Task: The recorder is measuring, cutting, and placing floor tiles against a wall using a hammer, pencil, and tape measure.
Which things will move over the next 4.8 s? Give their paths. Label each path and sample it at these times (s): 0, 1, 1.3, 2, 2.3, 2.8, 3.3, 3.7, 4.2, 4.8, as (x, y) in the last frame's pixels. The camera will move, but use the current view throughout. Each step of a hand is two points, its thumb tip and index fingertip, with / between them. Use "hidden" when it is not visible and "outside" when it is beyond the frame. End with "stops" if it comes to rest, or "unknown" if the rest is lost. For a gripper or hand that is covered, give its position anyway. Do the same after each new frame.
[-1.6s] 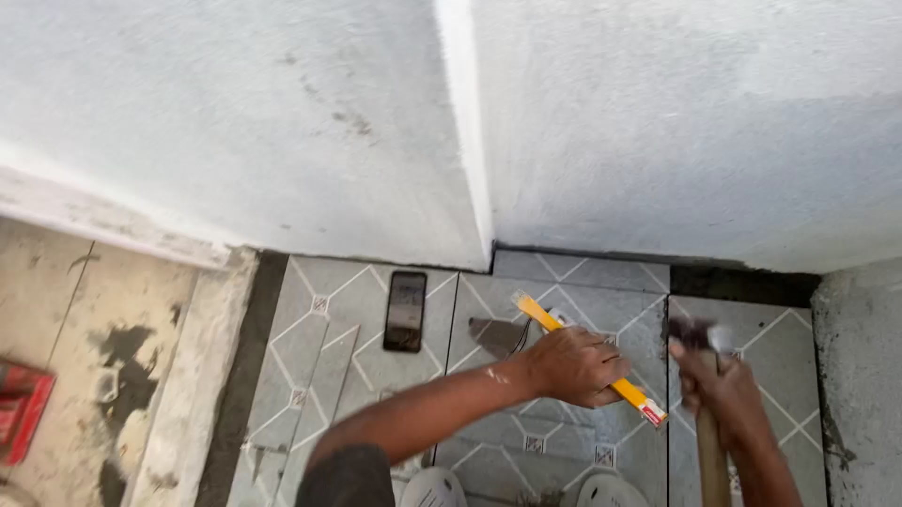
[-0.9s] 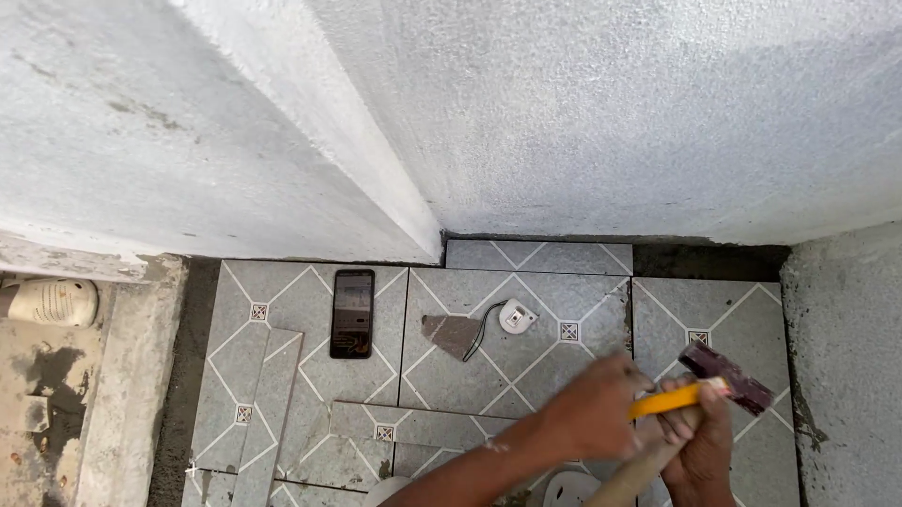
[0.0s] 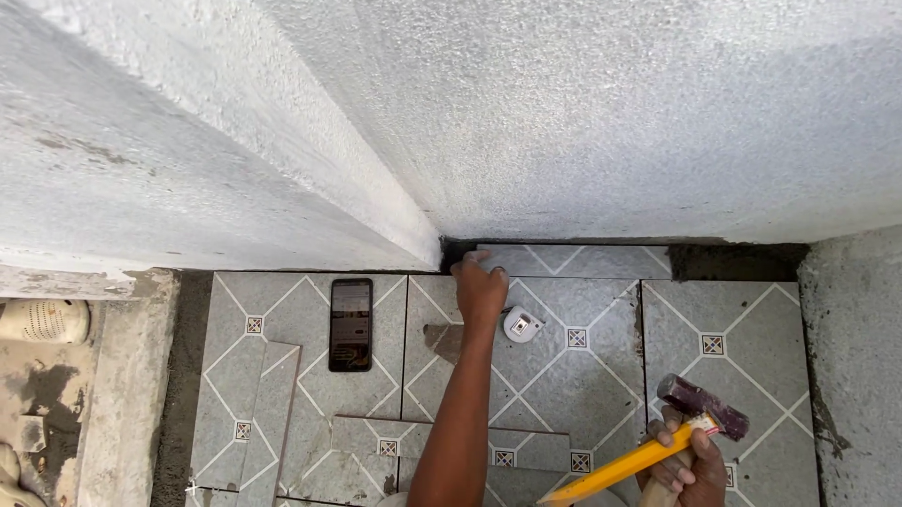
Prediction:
yellow chisel: (630, 463) (514, 261) (509, 270) (504, 260) (499, 259) (489, 256) (490, 258) (526, 275) (486, 243) (486, 244)
hammer with wooden handle: (674, 465) (673, 442) (694, 434) (579, 357) (612, 344) (643, 357) (742, 366) (658, 359) (716, 385) (747, 362)
left hand: (497, 273)/(482, 255) (551, 251)/(535, 261) (540, 276)/(528, 277) (527, 273)/(528, 265) (520, 270)/(523, 260) (511, 266)/(519, 252) (511, 274)/(518, 264) (541, 300)/(550, 290) (514, 248)/(517, 237) (509, 260)/(516, 246)
right hand: (702, 433)/(675, 425) (708, 383)/(686, 400) (752, 384)/(699, 398) (593, 291)/(577, 325) (628, 317)/(616, 341) (680, 327)/(645, 336) (589, 297)/(581, 337) (703, 299)/(652, 334) (760, 341)/(713, 344) (633, 278)/(611, 309)

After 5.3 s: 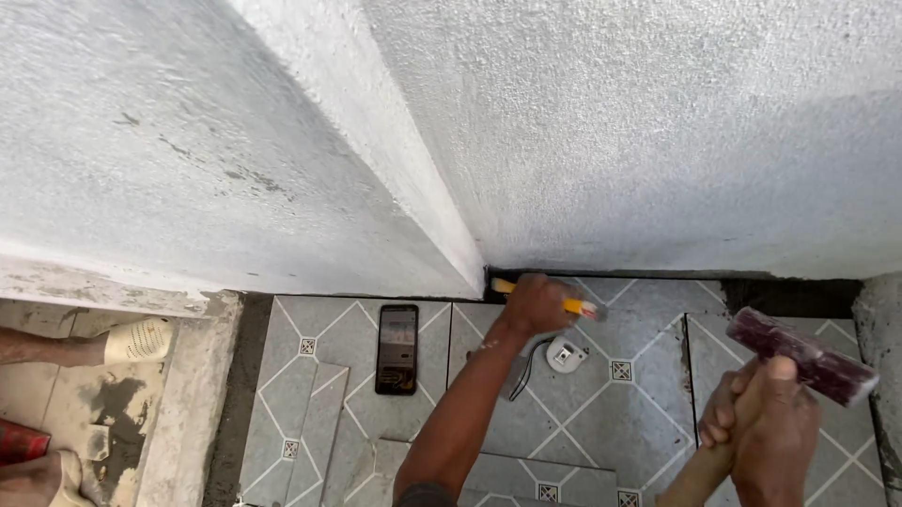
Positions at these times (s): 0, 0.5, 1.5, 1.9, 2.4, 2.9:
yellow chisel: (545, 299) (528, 285) (549, 303) (550, 292) (547, 310) (527, 334)
hammer with wooden handle: (744, 420) (610, 379) (646, 390) (788, 410) (671, 410) (671, 458)
left hand: (573, 314)/(582, 299) (556, 297)/(551, 291) (576, 317)/(565, 307) (577, 304)/(571, 292) (579, 318)/(579, 314) (560, 326)/(536, 339)
right hand: (787, 362)/(743, 399) (610, 314)/(596, 352) (659, 323)/(639, 362) (863, 355)/(786, 384) (684, 347)/(660, 389) (633, 414)/(643, 402)

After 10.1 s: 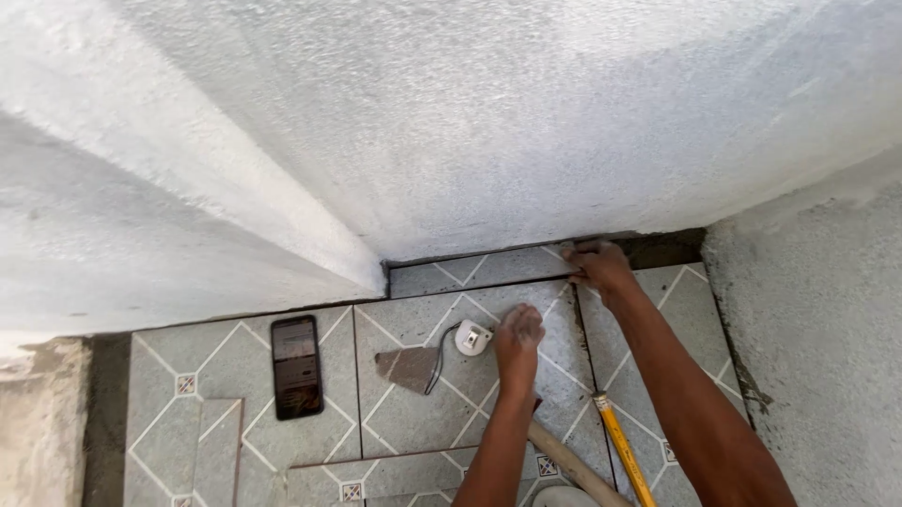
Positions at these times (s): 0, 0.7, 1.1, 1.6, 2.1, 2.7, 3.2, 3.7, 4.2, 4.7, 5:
narrow grey tile strip: (483, 270) (567, 342) (503, 357) (475, 268) (472, 266) (478, 272) (474, 269) (471, 270) (468, 271) (465, 270) (453, 279)
left hand: (534, 313)/(531, 306) (585, 358)/(573, 342) (521, 368)/(505, 353) (488, 279)/(484, 269) (470, 283)/(474, 277) (417, 291)/(423, 273) (419, 287)/(424, 270) (416, 286)/(425, 268) (414, 287)/(426, 269) (412, 282)/(425, 265) (427, 319)/(429, 288)
right hand: (568, 252)/(573, 251) (596, 338)/(608, 294) (659, 377)/(665, 368) (558, 258)/(554, 263) (546, 251)/(551, 255) (556, 253)/(566, 263) (554, 256)/(567, 256) (552, 260)/(563, 255) (550, 260)/(562, 259) (548, 260)/(562, 259) (539, 260)/(550, 262)

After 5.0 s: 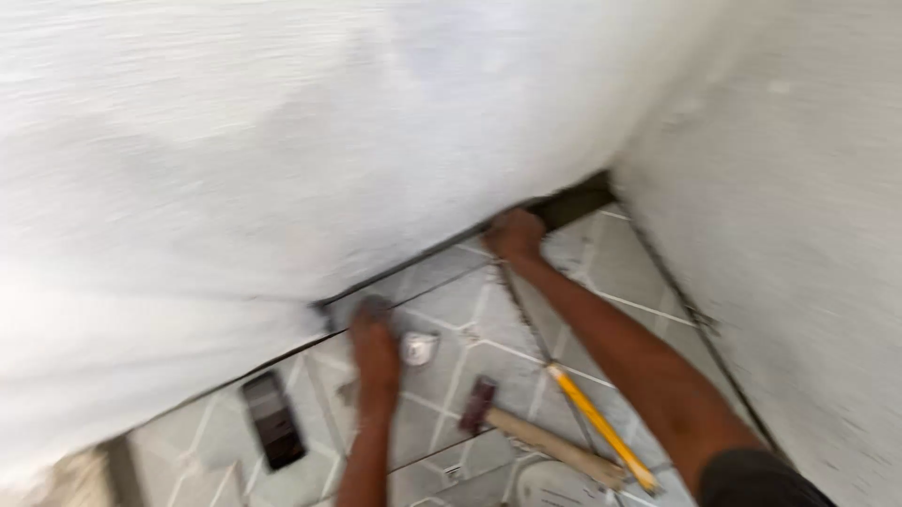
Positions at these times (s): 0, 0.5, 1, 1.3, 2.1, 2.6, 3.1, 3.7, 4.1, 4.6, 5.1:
yellow chisel: (602, 427) (602, 427) (602, 427) (602, 427) (602, 427) (602, 427) (602, 427) (602, 427) (602, 427) (601, 452) (518, 376)
narrow grey tile strip: (411, 282) (418, 268) (437, 260) (437, 257) (428, 262) (434, 260) (448, 293) (410, 483) (401, 499) stops
left hand: (390, 328)/(384, 298) (411, 307)/(406, 302) (421, 293)/(419, 283) (414, 291)/(413, 283) (377, 287)/(396, 290) (384, 286)/(400, 291) (378, 322)/(410, 331) (370, 448)/(356, 481) (399, 456)/(366, 487) (594, 389)/(575, 393) (585, 346)/(577, 328)
right hand: (488, 239)/(499, 238) (488, 231)/(499, 227) (515, 216)/(523, 209) (517, 208)/(523, 212) (513, 216)/(516, 220) (519, 218)/(525, 216) (545, 250)/(554, 257) outside outside outside/(573, 481) (556, 475)/(561, 446)

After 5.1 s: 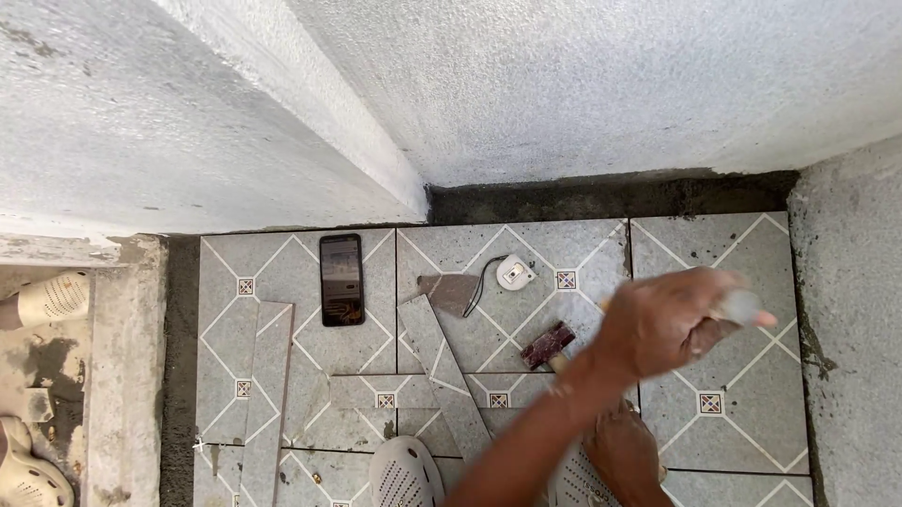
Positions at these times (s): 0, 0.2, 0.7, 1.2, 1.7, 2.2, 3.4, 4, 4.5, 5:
yellow chisel: (676, 307) (539, 218) (488, 173) (498, 176) (490, 175) (484, 183) (501, 181) (492, 187) (487, 188) (488, 175)
hammer with wooden handle: (588, 394) (583, 389) (577, 375) (778, 321) (772, 331) (769, 333) (753, 290) (681, 247) (659, 258) (726, 270)
left hand: (738, 312)/(729, 293) (623, 240)/(608, 224) (541, 189)/(525, 192) (530, 181)/(512, 194) (521, 173)/(507, 186) (510, 178)/(502, 185) (533, 181)/(522, 187) (509, 186)/(511, 174) (516, 184)/(511, 187) (514, 171)/(509, 174)
right hand: (587, 430)/(601, 408) (579, 399)/(600, 390) (580, 400)/(598, 381) (788, 341)/(726, 353) (599, 236)/(560, 263) (604, 265)/(564, 286) (823, 293)/(736, 309) (713, 242)/(651, 268) (676, 243)/(624, 277) (770, 267)/(690, 306)

